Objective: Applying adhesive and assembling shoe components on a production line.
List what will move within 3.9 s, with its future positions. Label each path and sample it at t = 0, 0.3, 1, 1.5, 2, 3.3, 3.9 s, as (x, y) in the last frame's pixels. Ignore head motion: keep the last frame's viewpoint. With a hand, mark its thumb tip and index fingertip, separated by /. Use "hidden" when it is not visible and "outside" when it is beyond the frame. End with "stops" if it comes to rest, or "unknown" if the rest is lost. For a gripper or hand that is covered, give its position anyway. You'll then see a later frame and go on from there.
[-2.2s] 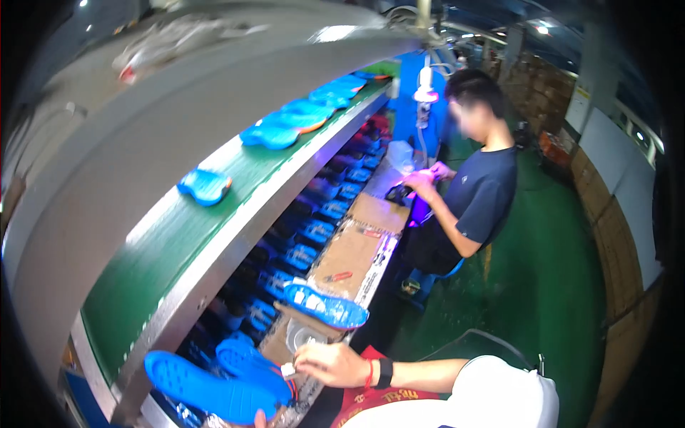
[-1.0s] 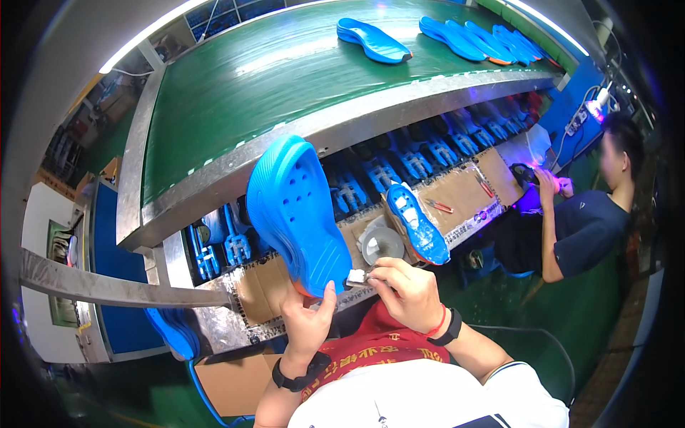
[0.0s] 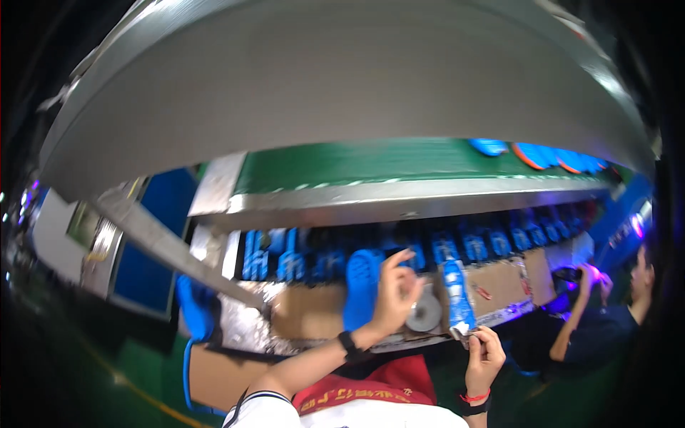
small white adhesive brush: (461, 334) (387, 336) (366, 342) hidden hidden (385, 334) (410, 326)
blue and orange shoe sole: hidden (197, 306) (212, 322) (275, 311) (279, 307) (357, 275) (377, 270)
left hand: (418, 283)/(404, 256) (201, 343)/(196, 351) (214, 351)/(217, 344) (275, 343)/(277, 339) (266, 330)/(258, 330) (361, 331)/(349, 311) (377, 327)/(365, 301)
right hand: (472, 338)/(475, 335) (401, 341)/(402, 338) (377, 348)/(378, 343) (412, 330)/(415, 328) (417, 324)/(418, 319) (397, 341)/(401, 336) (422, 335)/(426, 329)

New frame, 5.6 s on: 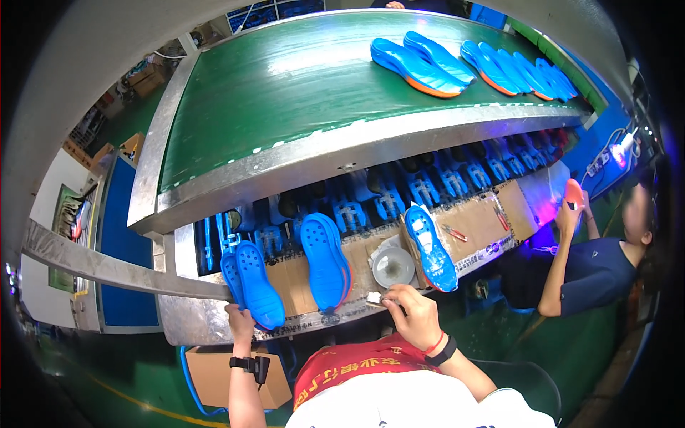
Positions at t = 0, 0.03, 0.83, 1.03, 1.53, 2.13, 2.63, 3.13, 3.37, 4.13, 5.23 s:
small white adhesive brush: (376, 299) (375, 299) (370, 305) (373, 303) (373, 302) (379, 300) (368, 298) (357, 301) (356, 297) (416, 275) (342, 310)
blue and orange shoe sole: (259, 285) (259, 285) (276, 270) (273, 268) (263, 270) (263, 278) (263, 278) (263, 278) (263, 278) hidden (268, 264)
blue and orange shoe sole: (324, 261) (324, 261) (324, 261) (324, 261) (324, 261) (302, 268) (298, 237) (317, 244) (320, 245) (374, 66) (374, 66)
left hand: (244, 313)/(236, 307) (244, 313)/(236, 306) (272, 291)/(264, 278) (270, 285)/(265, 264) (269, 292)/(261, 275) (313, 307)/(305, 287) (328, 296)/(303, 266) (334, 301)/(309, 270) (334, 301)/(312, 271) (396, 106)/(357, 91) (310, 311)/(290, 291)
right hand: (386, 303)/(389, 299) (386, 303)/(389, 299) (381, 308)/(383, 303) (384, 307)/(385, 303) (381, 304)/(383, 302) (387, 303)/(390, 300) (383, 303)/(386, 296) (372, 305)/(374, 299) (371, 301)/(373, 295) (434, 279)/(436, 275) (358, 317)/(359, 308)

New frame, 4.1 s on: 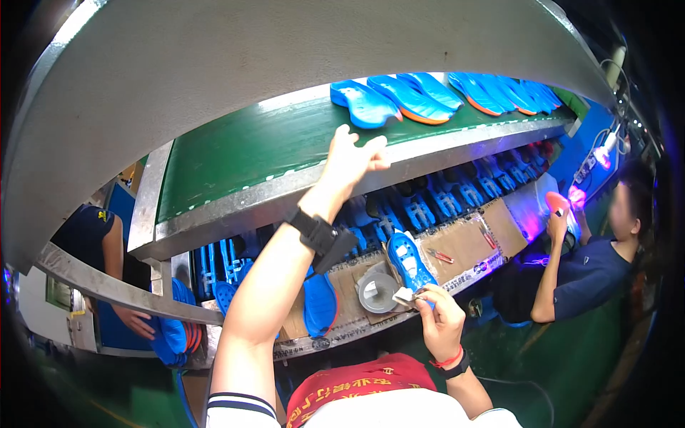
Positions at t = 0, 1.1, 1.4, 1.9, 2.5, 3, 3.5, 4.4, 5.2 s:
small white adhesive brush: (405, 296) (335, 329) (334, 324) (337, 320) (407, 291) (372, 290) (365, 298) (343, 320) (386, 295)
blue and orange shoe sole: hidden (266, 285) (281, 279) (281, 280) (334, 147) (344, 126) stops
blue and orange shoe sole: (319, 303) (319, 303) (319, 303) (319, 303) (319, 303) (319, 287) (318, 280) (306, 261) (311, 224)
left hand: (384, 142)/(351, 127) (306, 330)/(288, 311) (313, 328)/(298, 314) (313, 329)/(300, 317) (358, 186)/(344, 171) (315, 316)/(301, 305) (308, 307)/(308, 300) (325, 317)/(313, 295) (331, 288)/(314, 260)
right hand: (422, 301)/(424, 296) (350, 335)/(351, 327) (350, 330)/(349, 324) (351, 325)/(351, 319) (421, 295)/(422, 291) (382, 303)/(382, 301) (378, 303)/(380, 301) (355, 326)/(357, 320) (398, 302)/(400, 297)

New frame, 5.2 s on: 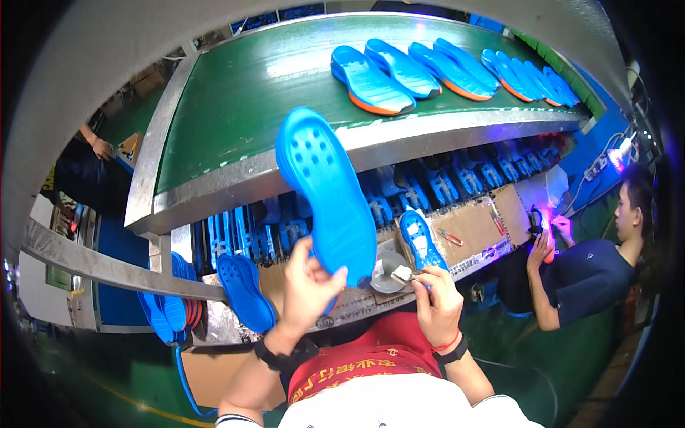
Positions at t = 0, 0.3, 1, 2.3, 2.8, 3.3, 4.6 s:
small white adhesive brush: (404, 275) (391, 278) (378, 282) (357, 304) (395, 284) (488, 242) (499, 249)
blue and orange shoe sole: (326, 196) (333, 86) stops
blue and orange shoe sole: (246, 292) (246, 292) (245, 292) (304, 239) (309, 214) (311, 109) (311, 109)
left hand: (345, 267)/(327, 235) (296, 114)/(287, 109) (242, 323)/(238, 315) (330, 303)/(316, 292) (336, 284)/(301, 252) (341, 227)/(341, 226) (431, 326)/(434, 334)
right hand: (415, 283)/(418, 279) (402, 285)/(404, 281) (390, 281)/(391, 279) (370, 311)/(373, 304) (409, 292)/(412, 287) (503, 247)/(497, 240) (521, 249)/(508, 230)

